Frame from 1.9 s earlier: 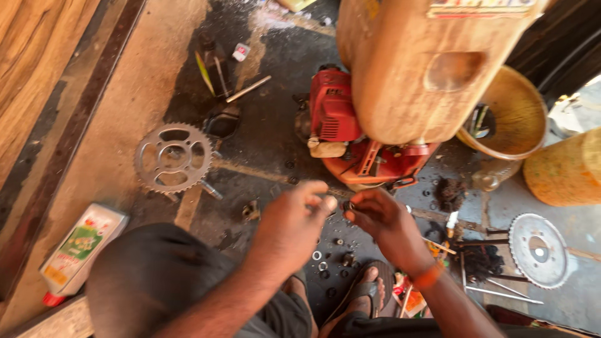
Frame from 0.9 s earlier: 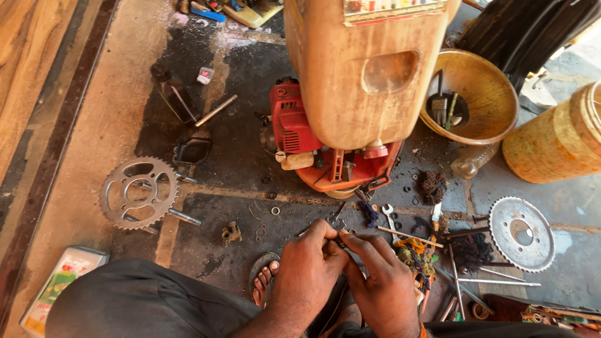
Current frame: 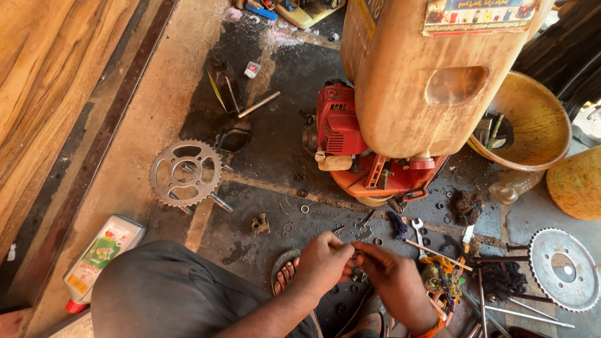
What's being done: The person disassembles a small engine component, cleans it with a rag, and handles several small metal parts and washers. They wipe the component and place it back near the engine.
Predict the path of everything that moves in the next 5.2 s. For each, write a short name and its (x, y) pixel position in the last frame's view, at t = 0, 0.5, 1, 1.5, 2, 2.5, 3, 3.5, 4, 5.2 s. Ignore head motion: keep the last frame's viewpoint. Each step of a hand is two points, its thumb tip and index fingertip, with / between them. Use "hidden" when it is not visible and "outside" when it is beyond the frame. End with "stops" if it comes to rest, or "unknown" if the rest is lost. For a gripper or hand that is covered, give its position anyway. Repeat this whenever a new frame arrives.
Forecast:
small metal valve cage: hidden hidden hidden (377, 264) (376, 263) (374, 268) (330, 209) (342, 227) hidden hidden
small brass ring: hidden hidden (352, 280) (351, 276) (349, 278) (348, 280) (310, 231) (320, 247) (331, 261) hidden
tiny coil spring: hidden hidden (360, 271) (359, 267) (358, 269) (356, 271) (315, 220) (326, 236) (339, 252) hidden
left hand: (348, 245)/(344, 248) (344, 223)/(373, 244) (363, 228)/(395, 253) (352, 215)/(393, 242) (348, 214)/(397, 243) (350, 215)/(394, 246) (280, 166)/(346, 178) (296, 179)/(362, 196) (321, 191)/(377, 220) (365, 241)/(367, 247)
right hand: (361, 263)/(358, 247) (364, 271)/(358, 253) (397, 272)/(393, 250) (387, 272)/(384, 251) (381, 282)/(379, 246) (387, 271)/(386, 258) (354, 215)/(352, 197) (381, 236)/(390, 215) (360, 262)/(358, 242) (415, 253)/(407, 245)

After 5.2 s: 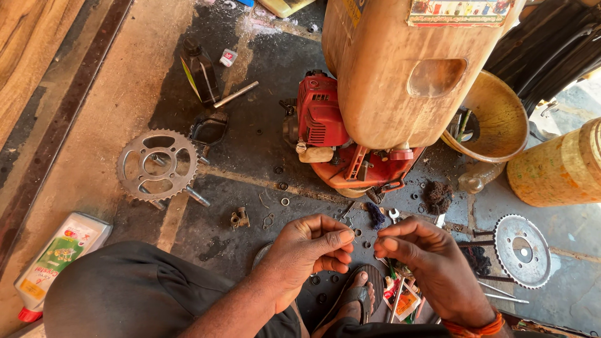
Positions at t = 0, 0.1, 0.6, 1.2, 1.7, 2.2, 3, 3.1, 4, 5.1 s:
right hand: (393, 242)/(385, 235) (399, 242)/(388, 234) (408, 236)/(399, 232) (373, 251)/(366, 231) (371, 254)/(365, 237) (394, 241)/(387, 235) (381, 240)/(367, 229) (382, 240)/(372, 226) (362, 258)/(366, 238) (360, 263)/(362, 239)

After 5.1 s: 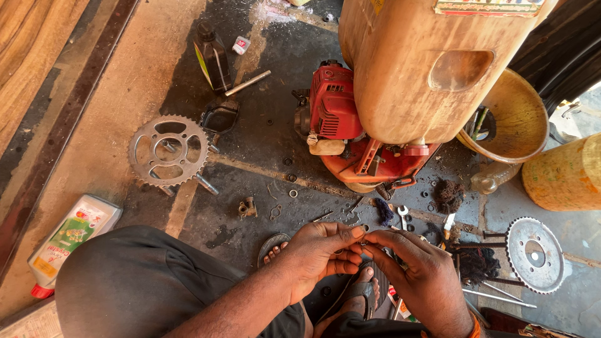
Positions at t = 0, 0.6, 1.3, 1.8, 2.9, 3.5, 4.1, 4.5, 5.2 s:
small metal valve cage: (362, 241) (345, 240) (356, 239) (368, 230) (354, 220) (330, 198) (330, 199) (335, 210) (350, 229)
small shiny metal disc: hidden hidden hidden hidden (371, 236) (376, 239) (393, 261) hidden hidden
left hand: (356, 228)/(358, 244) (337, 209)/(360, 220) (348, 216)/(362, 225) (360, 230)/(375, 224) (344, 218)/(359, 213) (323, 195)/(338, 191) (320, 193)/(337, 190) (328, 206)/(342, 201) (346, 231)/(357, 224)
right hand: (369, 258)/(372, 234) (362, 256)/(362, 236) (354, 254)/(359, 229) (367, 250)/(372, 214) (380, 247)/(371, 228) (377, 246)/(372, 235) (402, 273)/(396, 255) (428, 307)/(414, 299) (398, 237)/(377, 229)

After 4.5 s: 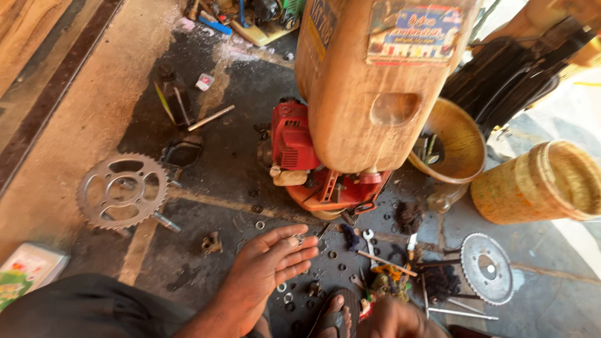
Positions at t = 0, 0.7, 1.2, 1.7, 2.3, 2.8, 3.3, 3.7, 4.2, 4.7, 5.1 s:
small metal valve cage: (299, 240) (315, 259) (316, 263) (318, 265) (322, 265) (323, 265) (328, 266) (314, 256) (318, 262) stops
left hand: (291, 238)/(305, 231) (311, 261)/(322, 253) (313, 266)/(322, 257) (317, 267)/(325, 255) (321, 272)/(328, 252) (319, 273)/(327, 246) (325, 273)/(332, 269) (304, 254)/(318, 260) (312, 266)/(323, 270) (313, 259)/(325, 268) (315, 261)/(328, 271)
right hand: (389, 333)/(377, 325) (360, 263)/(341, 257) (361, 262)/(342, 254) (343, 270)/(333, 263) (340, 272)/(333, 265) (333, 270)/(329, 261) (339, 269)/(335, 261) (325, 284)/(325, 268) (290, 315)/(292, 296) (348, 269)/(349, 253) (348, 270)/(348, 254)

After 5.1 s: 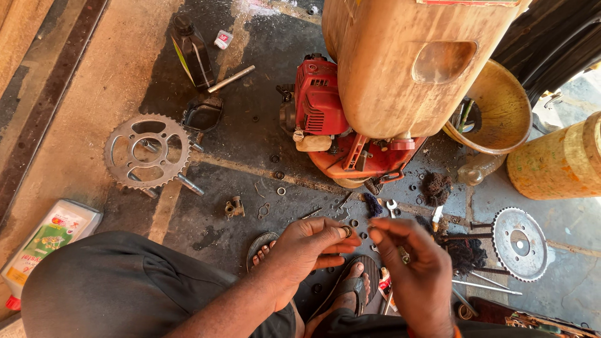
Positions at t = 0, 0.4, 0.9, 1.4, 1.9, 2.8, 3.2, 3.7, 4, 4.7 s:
small metal valve cage: (347, 231) (339, 229) (345, 229) (345, 232) hidden hidden (315, 194) (321, 201) (323, 201) (331, 213)
small brass ring: (360, 224) (355, 226) (347, 228) hidden hidden hidden hidden hidden hidden hidden
left hand: (340, 228)/(352, 238) (331, 227)/(343, 237) (333, 223)/(346, 230) (335, 227)/(348, 237) (345, 227)/(356, 243) (326, 193)/(333, 196) (318, 198)/(324, 200) (328, 206)/(329, 208) (332, 206)/(330, 208) (338, 217)/(333, 218)
right hand: (373, 238)/(374, 222) (349, 246)/(349, 230) (347, 244)/(349, 229) (347, 245)/(347, 232) (357, 248)/(362, 237) (265, 301)/(260, 272) (342, 251)/(337, 242) (346, 260)/(345, 257) (348, 264)/(347, 255) (370, 217)/(359, 208)

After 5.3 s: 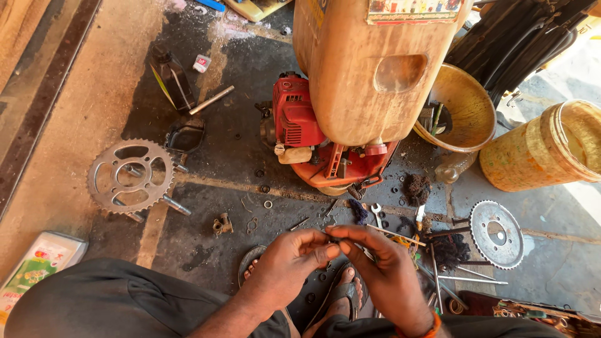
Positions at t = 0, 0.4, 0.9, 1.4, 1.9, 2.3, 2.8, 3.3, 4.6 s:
small metal valve cage: (332, 240) (332, 241) (331, 242) (335, 254) (338, 245) (334, 238) (335, 244) (336, 248) hidden
black rubber seal ring: (339, 229) (336, 234) (332, 242) (337, 253) (338, 243) (335, 236) (337, 245) (338, 249) hidden
left hand: (336, 248)/(339, 249) (325, 239)/(333, 249) (328, 254)/(322, 243) (331, 266)/(328, 252) (339, 251)/(330, 238) (336, 244)/(331, 239) (319, 235)/(335, 249) (327, 243)/(341, 254) (233, 218)/(233, 218)
right hand: (343, 249)/(335, 233) (334, 254)/(332, 231) (339, 253)/(334, 236) (346, 265)/(342, 252) (344, 255)/(345, 246) (342, 251)/(337, 239) (332, 260)/(337, 231) (335, 262)/(339, 238) (327, 264)/(331, 255)

